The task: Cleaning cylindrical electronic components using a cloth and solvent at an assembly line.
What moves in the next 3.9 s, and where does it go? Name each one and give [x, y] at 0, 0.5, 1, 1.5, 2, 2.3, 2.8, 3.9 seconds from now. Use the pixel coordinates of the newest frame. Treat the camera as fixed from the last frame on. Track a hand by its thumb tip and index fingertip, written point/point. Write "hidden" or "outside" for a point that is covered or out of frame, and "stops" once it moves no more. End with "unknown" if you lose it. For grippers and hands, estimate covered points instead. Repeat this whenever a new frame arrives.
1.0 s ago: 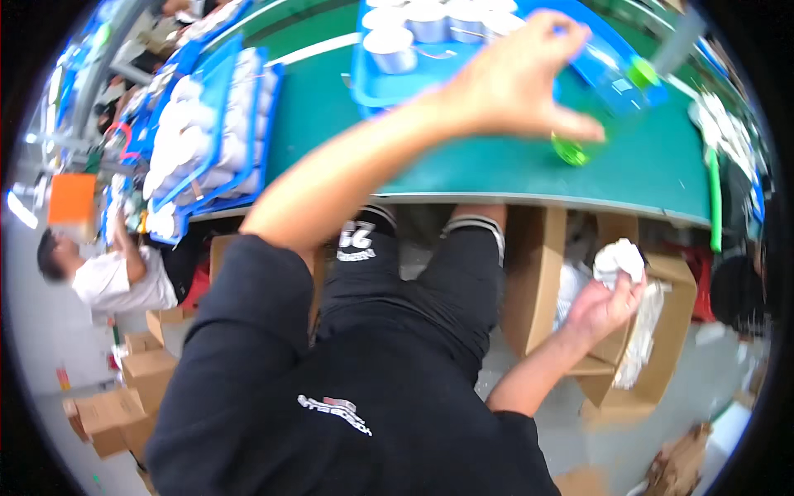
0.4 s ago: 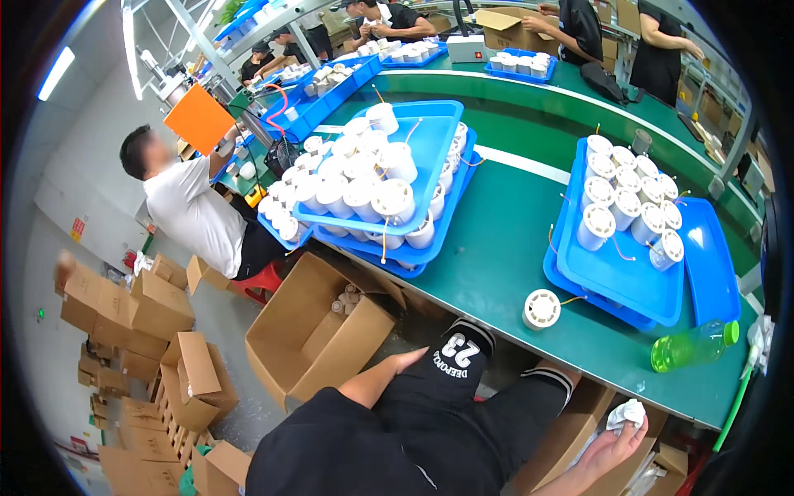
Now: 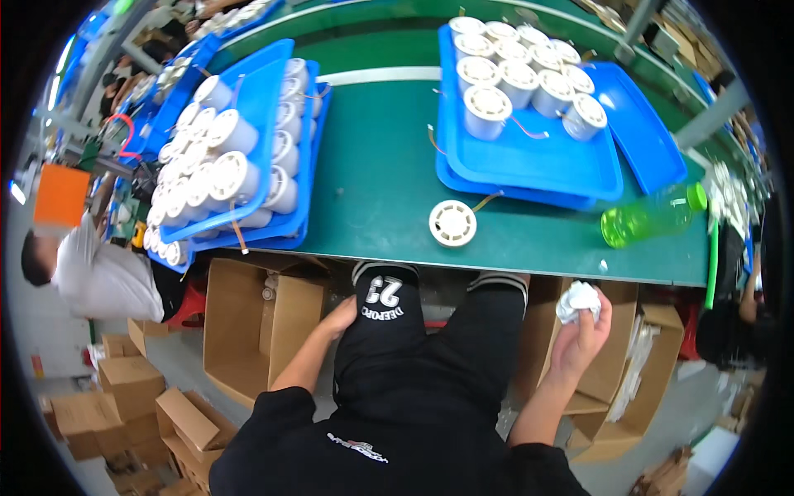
white cylindrical component with orange wire: [452, 223] [452, 223] [447, 232] [432, 293] [439, 277] [442, 271] [442, 277] [433, 271]
crumpled white cloth: [578, 301] [563, 306] [530, 293] [455, 321] [455, 301] [439, 313] [418, 319] [430, 300]
left hand: [364, 293]/[372, 295] [465, 252]/[465, 205] [433, 249]/[447, 207] [421, 319]/[414, 269] [431, 309]/[408, 265] [441, 308]/[409, 260] [441, 310]/[407, 265] [423, 304]/[392, 265]
right hand: [584, 309]/[597, 291] [565, 313]/[579, 299] [529, 299]/[540, 284] [462, 324]/[464, 307] [447, 311]/[439, 290] [450, 303]/[445, 285] [439, 317]/[431, 298] [441, 292]/[429, 275]

